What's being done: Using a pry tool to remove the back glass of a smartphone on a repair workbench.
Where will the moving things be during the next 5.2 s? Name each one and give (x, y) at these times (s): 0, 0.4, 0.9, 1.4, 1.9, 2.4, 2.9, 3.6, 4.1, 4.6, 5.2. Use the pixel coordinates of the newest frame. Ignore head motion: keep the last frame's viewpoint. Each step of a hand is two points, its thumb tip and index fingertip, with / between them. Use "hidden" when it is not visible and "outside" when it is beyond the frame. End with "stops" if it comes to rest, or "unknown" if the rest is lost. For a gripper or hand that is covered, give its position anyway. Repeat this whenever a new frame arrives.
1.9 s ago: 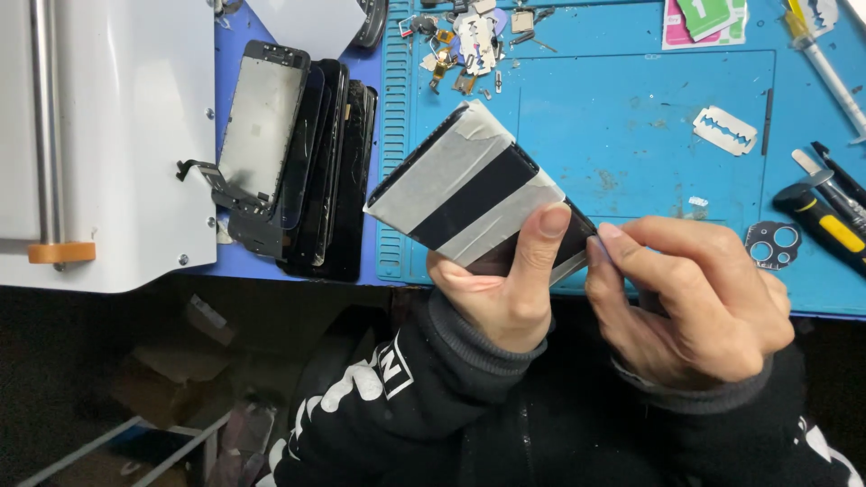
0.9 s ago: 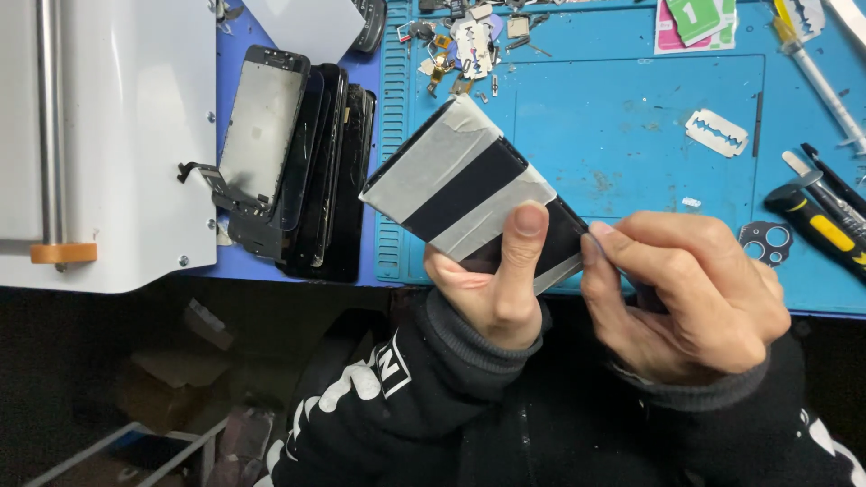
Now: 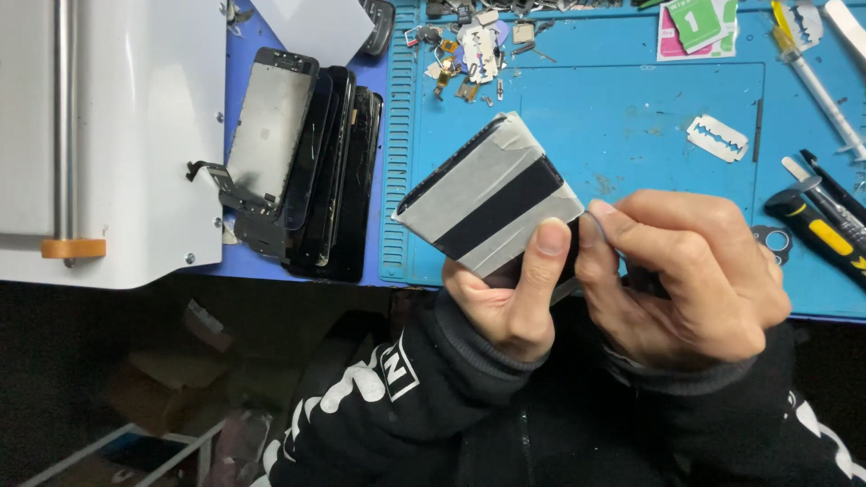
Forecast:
black smartphone wrapped in tape strips: (498, 210) (492, 209) (496, 211) (492, 213) (501, 208) (498, 213) (495, 211) (504, 216) (504, 213) (503, 199) (526, 197)
thin dark plastic pry card: (608, 239) (609, 256) (606, 248) (602, 244) (609, 240) (608, 247) (615, 252) (615, 253) (637, 262) (700, 215) (656, 240)
left hand: (554, 228)/(559, 212) (547, 227)/(560, 223) (555, 228)/(564, 227) (550, 232)/(560, 228) (558, 227)/(564, 222) (557, 230)/(563, 228) (550, 224)/(556, 222) (560, 236)/(567, 231) (562, 235)/(568, 229) (539, 203)/(550, 207) (578, 212)/(578, 195)
right hand: (589, 220)/(613, 216) (582, 234)/(612, 229) (582, 221)/(613, 218) (579, 218)/(609, 223) (592, 222)/(618, 223) (586, 228)/(609, 221) (596, 239)/(628, 246) (588, 235)/(622, 235) (596, 227)/(625, 225) (671, 187)/(703, 161) (614, 209)/(621, 182)

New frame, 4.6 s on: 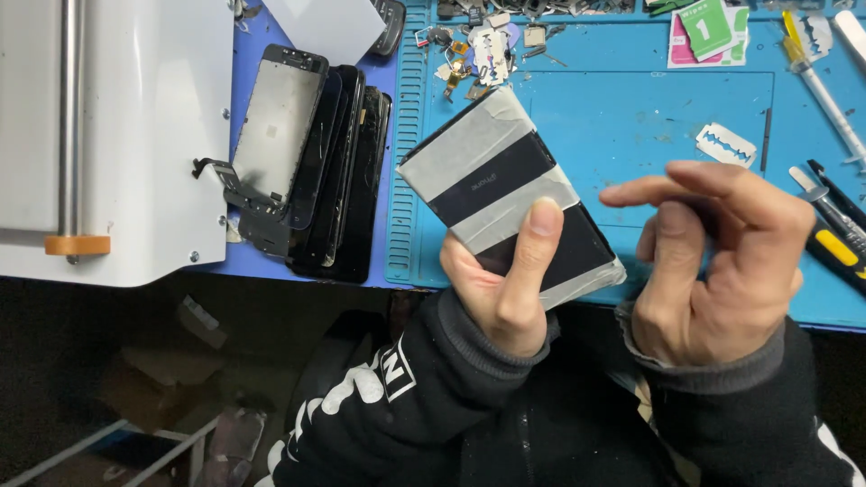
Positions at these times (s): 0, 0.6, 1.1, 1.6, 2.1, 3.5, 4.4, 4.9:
black smartphone wrapped in tape strips: (510, 206) (533, 203) (538, 195) (527, 182) (524, 188) (550, 235) (579, 254) (575, 238)
thin dark plastic pry card: (701, 223) (660, 245) (646, 227) (675, 245) (722, 256) (714, 256) (687, 182) (697, 194)
left hand: (546, 209)/(555, 214) (584, 218)/(584, 202) (594, 212)/(585, 189) (563, 188)/(565, 175) (554, 195)/(558, 158) (559, 213)/(535, 205) (594, 169)/(565, 189) (581, 145)/(555, 168)
right hand: (672, 196)/(703, 172) (619, 216)/(626, 189) (607, 219)/(641, 211) (681, 238)/(670, 239) (646, 247)/(688, 203) (614, 228)/(614, 183) (614, 160)/(630, 201) (615, 197)/(616, 191)

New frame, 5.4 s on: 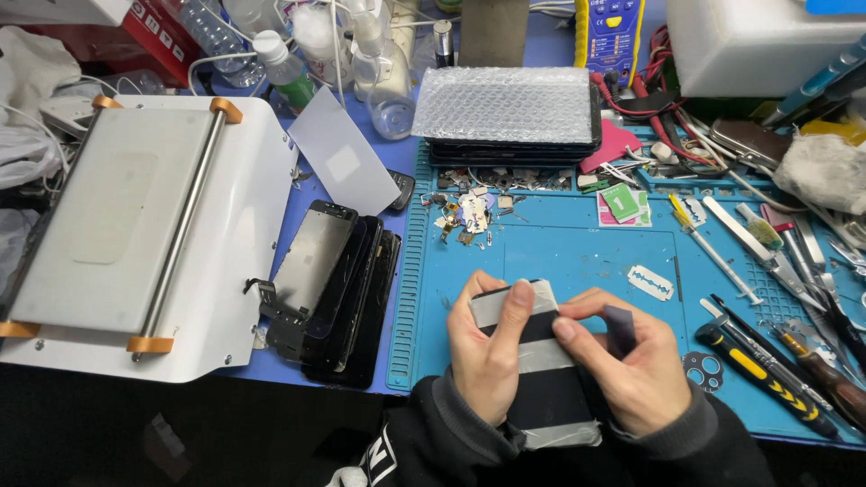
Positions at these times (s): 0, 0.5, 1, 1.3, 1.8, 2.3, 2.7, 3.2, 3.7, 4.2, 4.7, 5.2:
black smartphone wrapped in tape strips: (539, 358) (548, 370) (539, 364) (532, 356) (545, 368) (522, 357) (520, 354) (516, 353) (515, 352) (522, 351) stops
thin dark plastic pry card: (618, 329) (614, 317) (613, 317) (611, 333) (611, 324) (605, 347) (576, 326) (566, 329) (559, 334) (574, 339) (573, 347) (568, 338)
left hand: (523, 287)/(514, 308) (548, 302)/(531, 315) (539, 296)/(525, 313) (517, 284)/(506, 305) (535, 302)/(521, 318) (498, 297)/(497, 311) (503, 304)/(493, 311) (510, 312)/(492, 324) (511, 314)/(489, 328) (515, 311)/(494, 317) stops
right hand: (562, 328)/(561, 323) (566, 303)/(579, 331) (561, 315)/(567, 331) (558, 328)/(551, 318) (567, 314)/(567, 323) (581, 337)/(579, 330) (568, 329)/(576, 314) (554, 335)/(563, 317) (550, 333)/(559, 324) (552, 330)/(560, 315) (552, 331)/(562, 322) (546, 322)/(556, 312)

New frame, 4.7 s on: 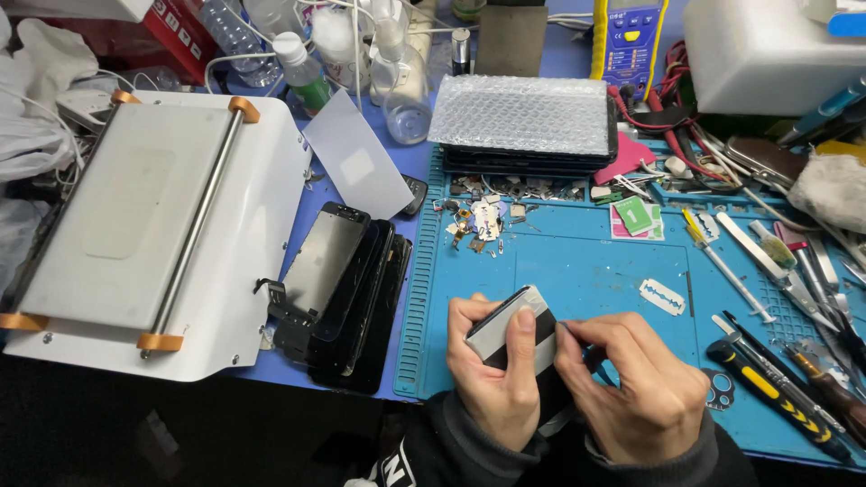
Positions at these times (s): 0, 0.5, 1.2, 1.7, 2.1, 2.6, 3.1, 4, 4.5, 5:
thin dark plastic pry card: (587, 350) (583, 341) (581, 339) (591, 358) (583, 349) (579, 340) (580, 339) (581, 331) (591, 346) (584, 345)
right hand: (566, 333)/(577, 324) (560, 323)/(572, 313) (556, 317)/(569, 310) (564, 332)/(580, 330) (560, 325)/(577, 326) (559, 313)/(574, 315) (563, 318)/(580, 317) (561, 311)/(579, 310) (567, 325)/(581, 324) (559, 318)/(577, 318)

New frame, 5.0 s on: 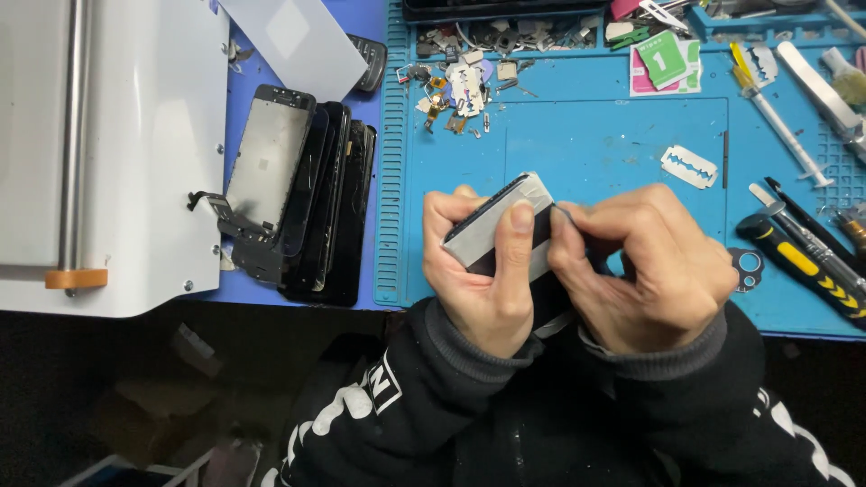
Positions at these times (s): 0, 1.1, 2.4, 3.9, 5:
black smartphone wrapped in tape strips: (520, 252) (545, 280) (556, 277) (564, 290) (564, 288)
thin dark plastic pry card: (589, 241) (645, 200) (656, 213) (670, 205) (670, 204)
left hand: (527, 209)/(492, 223) (531, 194)/(522, 208) (570, 198)/(558, 206) (605, 225)/(580, 225) (600, 225)/(580, 220)
right hand: (558, 208)/(582, 207) (596, 199)/(590, 207) (601, 212)/(604, 216) (630, 208)/(619, 205) (629, 207)/(615, 201)

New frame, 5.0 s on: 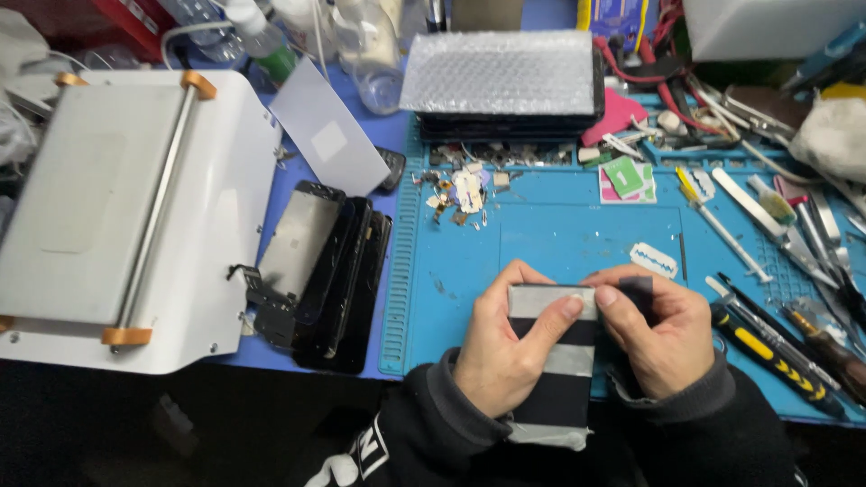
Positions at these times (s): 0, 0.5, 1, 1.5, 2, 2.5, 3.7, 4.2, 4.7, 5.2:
black smartphone wrapped in tape strips: (552, 363) (547, 357) (548, 364) (605, 269) (482, 277) (491, 281) (486, 276) (491, 280) (487, 279) (487, 288)
thin dark plastic pry card: (635, 292) (633, 300) (639, 305) (743, 266) (614, 322) (630, 308) (635, 297) (635, 308) (643, 309) (639, 319)
left hand: (576, 304)/(560, 301) (585, 324)/(555, 303) (588, 329)/(560, 311) (584, 333)/(595, 264) (506, 261)/(502, 222) (528, 270)/(523, 240) (518, 263)/(507, 237) (523, 269)/(514, 243) stops
right hand: (601, 294)/(591, 290) (599, 303)/(587, 294) (593, 301)/(593, 304) (705, 242)/(693, 253) (564, 334)/(564, 328) (588, 303)/(577, 306) (589, 283)/(576, 269) (586, 295)/(585, 285) (589, 295)/(582, 289) (582, 310)/(581, 291)

